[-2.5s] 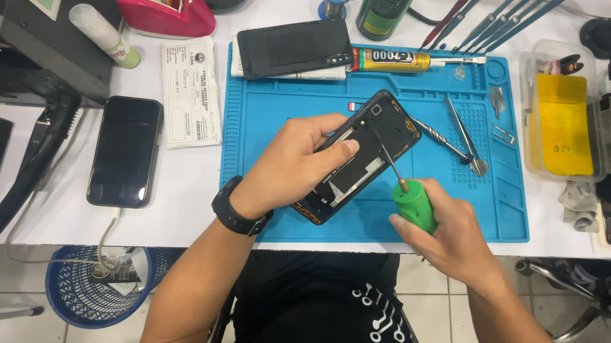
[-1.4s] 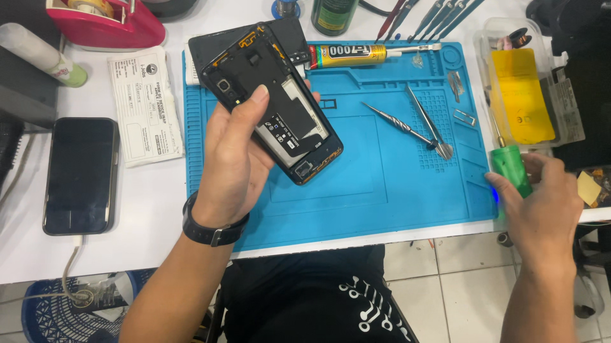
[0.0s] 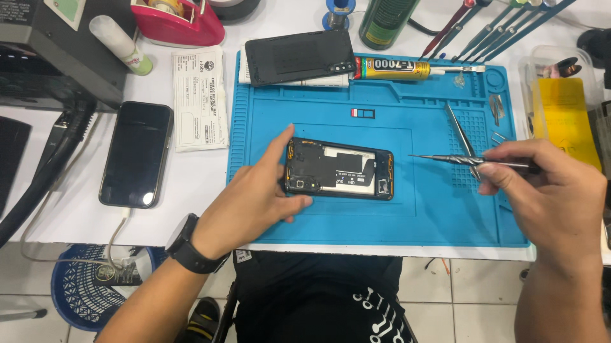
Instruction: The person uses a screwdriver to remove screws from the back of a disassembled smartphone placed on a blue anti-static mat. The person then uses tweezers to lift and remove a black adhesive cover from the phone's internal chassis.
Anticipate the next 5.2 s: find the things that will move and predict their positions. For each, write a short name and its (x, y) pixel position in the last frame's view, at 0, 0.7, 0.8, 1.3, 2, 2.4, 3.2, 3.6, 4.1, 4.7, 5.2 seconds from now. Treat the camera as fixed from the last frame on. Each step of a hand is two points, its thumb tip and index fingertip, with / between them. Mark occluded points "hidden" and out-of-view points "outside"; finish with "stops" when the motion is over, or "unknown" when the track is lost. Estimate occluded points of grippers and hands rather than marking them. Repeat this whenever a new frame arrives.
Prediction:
disassembled black smartphone: (340, 170) (362, 172) stops
metal precision screwdriver: (477, 161) (386, 144) (384, 144) (370, 137) (351, 128) (355, 126) (361, 121) (352, 137) (351, 138) (367, 119) (368, 133)
left hand: (310, 201)/(292, 125) (333, 205)/(319, 142) (332, 205)/(318, 142) (332, 205)/(318, 139) (332, 207)/(317, 140) (331, 202)/(316, 138) (319, 138)/(310, 138) (325, 151)/(325, 147) (325, 151)/(328, 148) (340, 152)/(332, 152) (334, 139)/(336, 148)
right hand: (480, 164)/(489, 153) (399, 140)/(399, 142) (398, 138)/(399, 142) (342, 141)/(379, 141) (365, 137)/(356, 135) (359, 142)/(352, 121) (336, 139)/(361, 125) (339, 132)/(378, 126) (350, 130)/(362, 123) (350, 134)/(359, 118) (352, 147)/(356, 131)

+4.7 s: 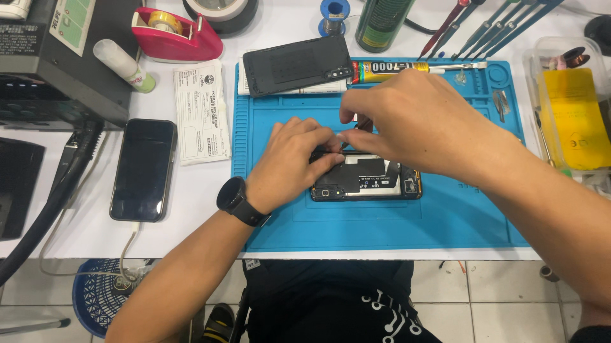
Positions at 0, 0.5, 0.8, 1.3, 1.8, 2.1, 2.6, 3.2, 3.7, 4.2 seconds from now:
metal precision screwdriver: (363, 124) (365, 138) (365, 138) (359, 143) (356, 148) (354, 151) (352, 156) (349, 159) (356, 150) (363, 142)
left hand: (340, 156)/(333, 157) (333, 144)/(336, 152) (335, 146)/(337, 154) (307, 120)/(307, 122) (309, 132)/(309, 136) (308, 138)/(313, 136) (293, 131)/(294, 129) (291, 130)/(295, 127) (328, 170)/(327, 163) (342, 172)/(338, 164)
right hand: (349, 138)/(357, 122) (352, 151)/(354, 135) (349, 150)/(355, 135) (355, 158)/(353, 141) (345, 160)/(369, 151) (344, 161)/(366, 151) (357, 156)/(358, 144) (348, 153)/(376, 149) (346, 162)/(365, 146) (356, 156)/(353, 137)

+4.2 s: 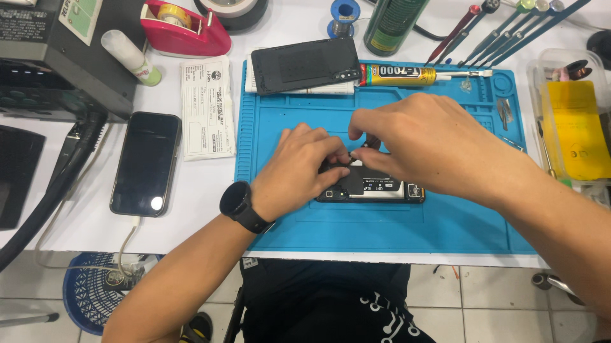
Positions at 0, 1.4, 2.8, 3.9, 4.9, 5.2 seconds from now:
disassembled black smartphone: (368, 179) (344, 176) stops
metal precision screwdriver: (370, 143) (380, 177) hidden hidden hidden hidden
left hand: (347, 172)/(343, 165) (328, 136)/(325, 144) (294, 120)/(305, 125) (300, 127)/(304, 127) (320, 149)/(300, 150) (321, 139)/(296, 152)
right hand: (362, 157)/(360, 138) (366, 186)/(376, 177) (361, 181)/(382, 180) (350, 188)/(381, 182) (345, 188)/(404, 177) (381, 181)/(380, 195)

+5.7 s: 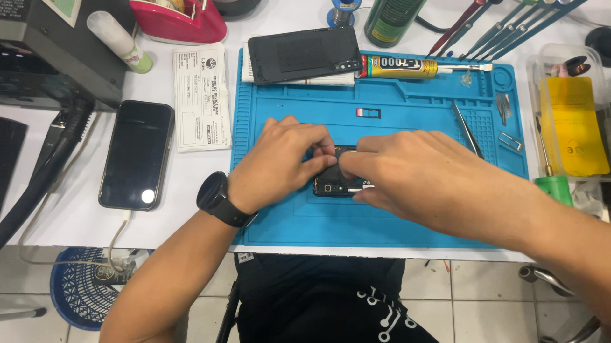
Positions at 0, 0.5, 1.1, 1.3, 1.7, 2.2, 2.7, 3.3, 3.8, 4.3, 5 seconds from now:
disassembled black smartphone: (349, 178) (342, 172) (351, 176) (345, 174) (347, 174) (355, 174) (369, 172) stops
metal precision screwdriver: hidden hidden hidden hidden hidden (368, 172) (403, 148) (410, 138) (396, 144) (393, 143) (368, 157)
left hand: (330, 160)/(328, 161) (331, 158)/(327, 160) (328, 157)/(327, 161) (332, 159)/(327, 161) (332, 160)/(328, 160) (332, 160)/(326, 161) (340, 156)/(342, 164) (346, 139)/(351, 151) (338, 130)/(340, 145) (337, 130)/(340, 146) (339, 152)/(341, 160)
right hand: (362, 202)/(371, 182) (347, 196)/(392, 183) (370, 197)/(365, 173) (366, 184)/(387, 182) (370, 183)/(389, 180) (371, 188)/(382, 174) (402, 152)/(411, 144) (412, 132)/(422, 131) (404, 138)/(401, 147) (401, 149)/(384, 148) (372, 152)/(361, 150)

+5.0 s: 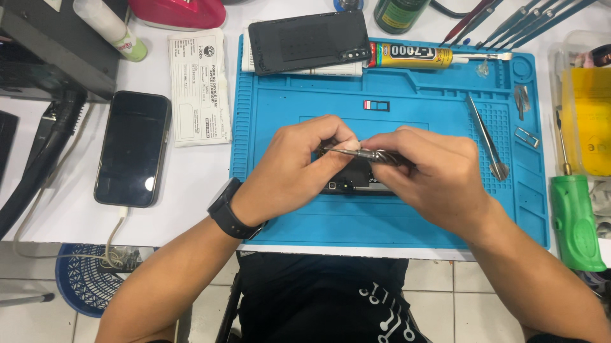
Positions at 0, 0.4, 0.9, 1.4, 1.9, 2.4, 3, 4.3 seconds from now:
metal precision screwdriver: (376, 156) (367, 158) (363, 171) (486, 191) (527, 244) (547, 321) (384, 198) hidden
left hand: (345, 151)/(347, 160) (340, 152)/(339, 161) (338, 133)/(338, 148) (312, 115)/(310, 120) (310, 114)/(311, 117) (320, 120)/(302, 129) (305, 109)/(314, 109) (311, 125)/(317, 121)
right hand: (381, 150)/(368, 149) (383, 157)/(369, 147) (364, 167)/(366, 153) (459, 204)/(456, 205) (508, 254)/(495, 251) (519, 325)/(535, 342) (395, 216)/(390, 196) (345, 193)/(336, 198)

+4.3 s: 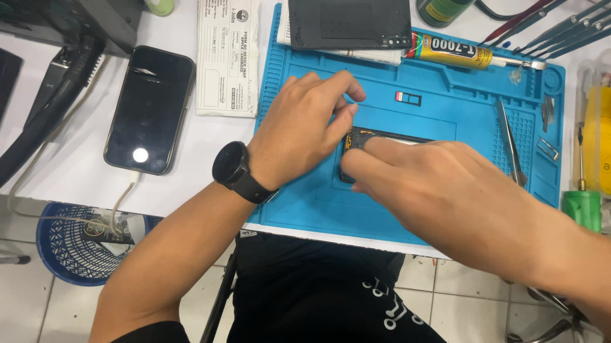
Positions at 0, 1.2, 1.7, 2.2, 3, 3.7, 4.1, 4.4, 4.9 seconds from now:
disassembled black smartphone: (377, 140) (377, 140) (377, 140) (377, 140) (377, 140) (408, 161) stops
metal precision screwdriver: hidden hidden hidden hidden hidden (424, 123) (421, 122) (407, 128) (405, 128)
left hand: (351, 108)/(357, 105) (357, 124)/(359, 117) (361, 130)/(359, 121) (361, 129)/(360, 122) (360, 131)/(358, 124) (365, 151)/(358, 146) (356, 106)/(355, 109) (351, 107)/(356, 107) (351, 108)/(351, 108)
right hand: (381, 183)/(374, 187) (350, 167)/(399, 173) (354, 166)/(374, 159) (364, 168)/(372, 171) (386, 171)/(365, 164) (412, 131)/(418, 116) (418, 122)/(426, 117) (399, 132)/(408, 124) (396, 132)/(402, 130)

